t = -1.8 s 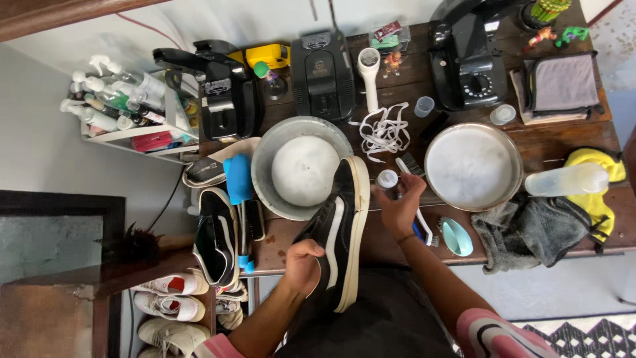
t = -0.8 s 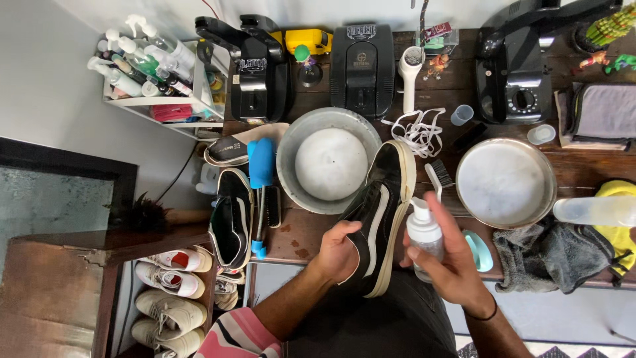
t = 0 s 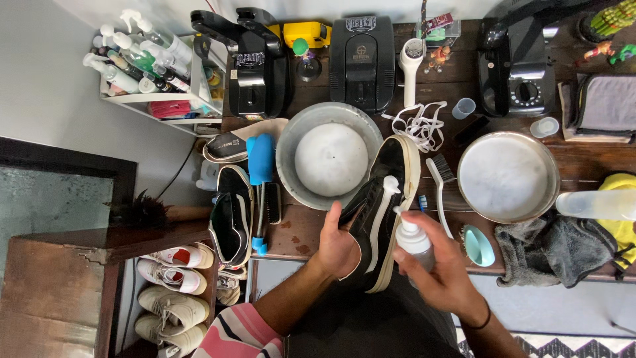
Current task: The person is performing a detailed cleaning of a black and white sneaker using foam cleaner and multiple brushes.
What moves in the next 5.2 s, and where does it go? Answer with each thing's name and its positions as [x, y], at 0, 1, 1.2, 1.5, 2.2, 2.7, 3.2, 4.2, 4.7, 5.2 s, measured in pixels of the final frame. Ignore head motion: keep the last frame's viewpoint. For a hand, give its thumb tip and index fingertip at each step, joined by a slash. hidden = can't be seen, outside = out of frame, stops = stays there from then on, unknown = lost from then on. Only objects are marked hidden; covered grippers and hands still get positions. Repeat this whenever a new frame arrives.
black and white sneaker: [384, 211] [370, 180] [373, 178] [374, 175] [351, 195] [385, 218] [379, 227] [365, 228] [365, 238] [324, 246]
foam cleaner pump bottle: [413, 244] [406, 270] [409, 273] [416, 269] [411, 221] stops
wooden brush with black bristles: [471, 130] [471, 130] [471, 130] [471, 130] [471, 130] [471, 130] [471, 130] [449, 127] [436, 125] [399, 176]
left hand: [339, 206]/[387, 200] [323, 158]/[364, 145] [324, 152]/[364, 140] [323, 154]/[367, 140] [299, 175]/[338, 161] [331, 188]/[376, 184] [328, 203]/[354, 204] [322, 212]/[349, 204] [326, 212]/[350, 196] [276, 226]/[312, 226]
right hand: [397, 254]/[403, 218] [389, 278]/[393, 242] [393, 280]/[401, 248] [400, 284]/[412, 234] [407, 231]/[429, 198] [442, 251]/[450, 234] [423, 248]/[425, 233] [462, 145]/[493, 114] [423, 151]/[456, 113] [430, 192]/[387, 159]

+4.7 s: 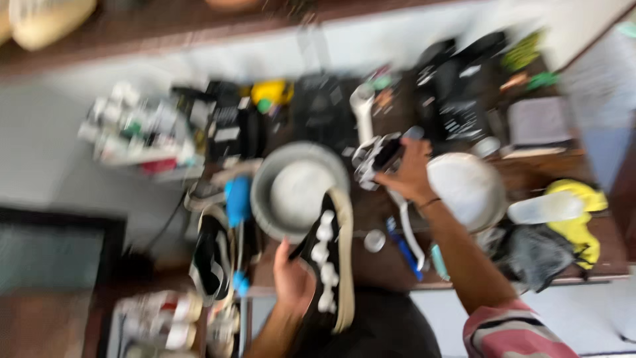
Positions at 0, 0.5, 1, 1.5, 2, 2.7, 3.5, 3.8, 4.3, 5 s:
black and white sneaker: [328, 259] [285, 266] [301, 258] [337, 256] [354, 258] [355, 258] [360, 251] [346, 240] [337, 268] [326, 265]
wooden brush with black bristles: [389, 155] [354, 199] [387, 203] [449, 203] [456, 195] [485, 219] [478, 232] [334, 302] [346, 253] [337, 266]
left hand: [289, 237]/[312, 222] [242, 253]/[274, 249] [282, 242]/[293, 249] [311, 235]/[337, 234] [316, 241]/[333, 240] [313, 245]/[332, 247] [329, 226]/[350, 224] [321, 224]/[342, 221] [327, 235]/[344, 242] [313, 228]/[343, 236]
right hand: [378, 178]/[400, 143] [373, 209]/[338, 185] [407, 202]/[384, 197] [430, 205]/[456, 191] [436, 204]/[471, 184] [486, 218]/[501, 217] [488, 237]/[488, 226] [321, 348]/[321, 295] [332, 273]/[333, 240] [317, 289]/[318, 254]

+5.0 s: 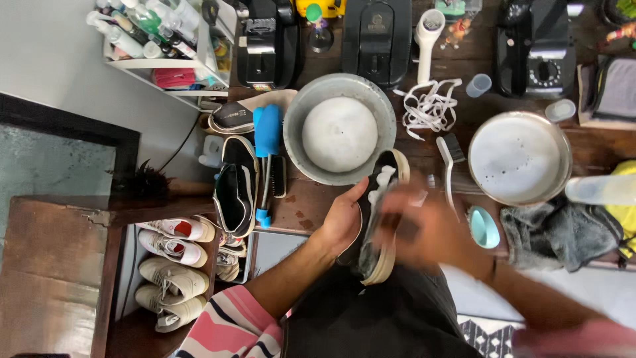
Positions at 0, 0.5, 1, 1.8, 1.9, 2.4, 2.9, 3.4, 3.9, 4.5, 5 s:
black and white sneaker: [379, 217] [372, 210] [372, 214] [368, 203] [363, 208] [362, 215] [327, 200] [335, 224] [352, 205] [365, 210] [373, 184]
wooden brush with black bristles: [390, 219] [380, 262] [390, 219] [356, 263] [367, 233] [351, 225] [298, 254] [339, 191] [349, 217] [378, 168] [359, 231]
left hand: [373, 175]/[400, 188] [363, 177]/[389, 184] [360, 176]/[387, 178] [339, 166]/[373, 170] [341, 172]/[371, 174] [334, 197]/[346, 184] [311, 184]/[338, 190] [323, 214]/[328, 188] [325, 170]/[364, 195] [332, 177]/[382, 174] [334, 170]/[385, 177]
right hand: [371, 241]/[377, 204] [373, 285]/[374, 247] [378, 229]/[385, 199] [344, 298]/[344, 259] [350, 252]/[354, 220] [337, 237]/[342, 209] [288, 293]/[289, 253] [328, 205]/[333, 182] [339, 233]/[342, 198] [366, 188]/[373, 156] [351, 269]/[346, 227]

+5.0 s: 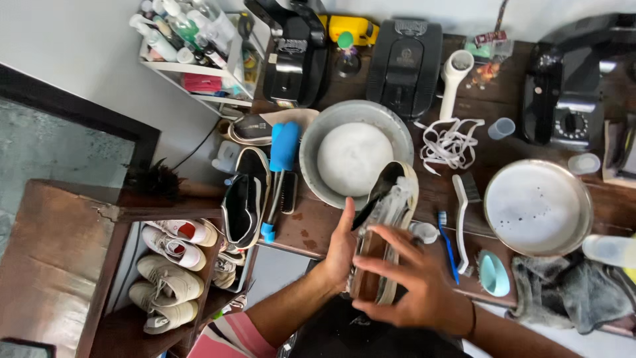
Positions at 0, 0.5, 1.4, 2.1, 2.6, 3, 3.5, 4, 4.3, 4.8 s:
black and white sneaker: [388, 219] [389, 240] [387, 212] [393, 214] [382, 235] [377, 236] [377, 234] [379, 218] [378, 225] [377, 225]
wooden brush with black bristles: [369, 266] [416, 195] [378, 262] [383, 246] [397, 225] [405, 205] [401, 203] [368, 273] [380, 249] [379, 270]
left hand: [349, 199]/[401, 213] [357, 202]/[407, 216] [347, 196]/[400, 223] [352, 197]/[414, 211] [344, 197]/[384, 237] [344, 203]/[393, 210] [345, 197]/[397, 213] [339, 193]/[391, 216] [343, 193]/[399, 211] [341, 201]/[386, 217]
right hand: [356, 304]/[356, 260] [399, 203]/[410, 176] [361, 296]/[365, 255] [373, 270]/[372, 234] [384, 250]/[386, 219] [379, 254]/[380, 224] [389, 219]/[395, 189] [355, 309]/[357, 270] [364, 257]/[364, 242] [369, 295]/[370, 264]

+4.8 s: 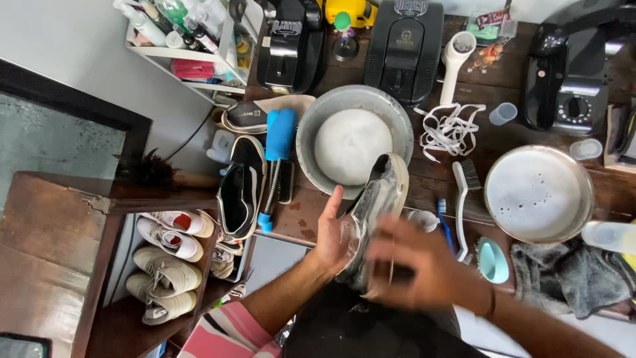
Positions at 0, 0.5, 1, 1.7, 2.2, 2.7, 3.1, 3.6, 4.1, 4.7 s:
black and white sneaker: [377, 214] [376, 227] [377, 212] [376, 223] [376, 212] [377, 226] [376, 229] [376, 223] [377, 228] [380, 219]
wooden brush with black bristles: [380, 261] [405, 199] [369, 262] [386, 229] [368, 278] [401, 218] [402, 217] [371, 283] [387, 261] [378, 279]
left hand: [340, 190]/[386, 206] [342, 188]/[377, 217] [336, 191]/[381, 200] [339, 185]/[386, 196] [331, 189]/[368, 210] [342, 188]/[393, 199] [338, 189]/[388, 197] [334, 193]/[387, 204] [340, 198]/[389, 209] [338, 195]/[383, 198]
right hand: [370, 286]/[371, 255] [386, 217]/[404, 188] [344, 296]/[353, 260] [362, 243]/[370, 211] [364, 320]/[358, 276] [381, 242]/[394, 210] [381, 241]/[393, 208] [363, 325]/[362, 281] [370, 276]/[376, 255] [362, 310]/[366, 275]

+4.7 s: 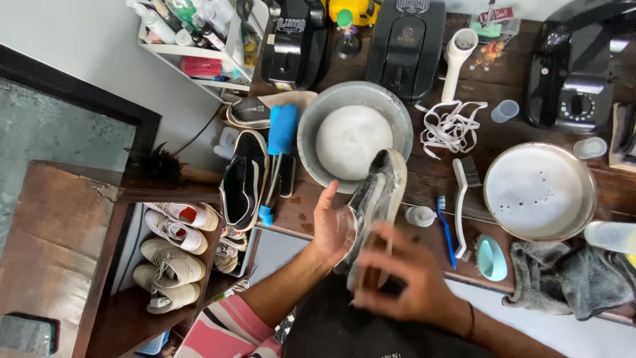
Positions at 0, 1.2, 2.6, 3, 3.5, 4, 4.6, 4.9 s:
black and white sneaker: [376, 211] [391, 200] [389, 198] [385, 201] [381, 215] [382, 219] [378, 207] [376, 207]
wooden brush with black bristles: [370, 266] [377, 243] [383, 229] [384, 228] [400, 198] [411, 180] [380, 245] [373, 254]
left hand: [335, 186]/[380, 191] [346, 178]/[410, 205] [342, 176]/[407, 194] [336, 177]/[390, 177] [340, 180]/[393, 184] [346, 178]/[391, 185] [335, 176]/[383, 185] [333, 174]/[386, 182]
right hand: [353, 296]/[358, 262] [361, 279]/[367, 237] [366, 257]/[373, 224] [366, 256]/[371, 220] [377, 217]/[390, 188] [390, 190]/[405, 174] [363, 276]/[366, 242] [357, 289]/[359, 251]

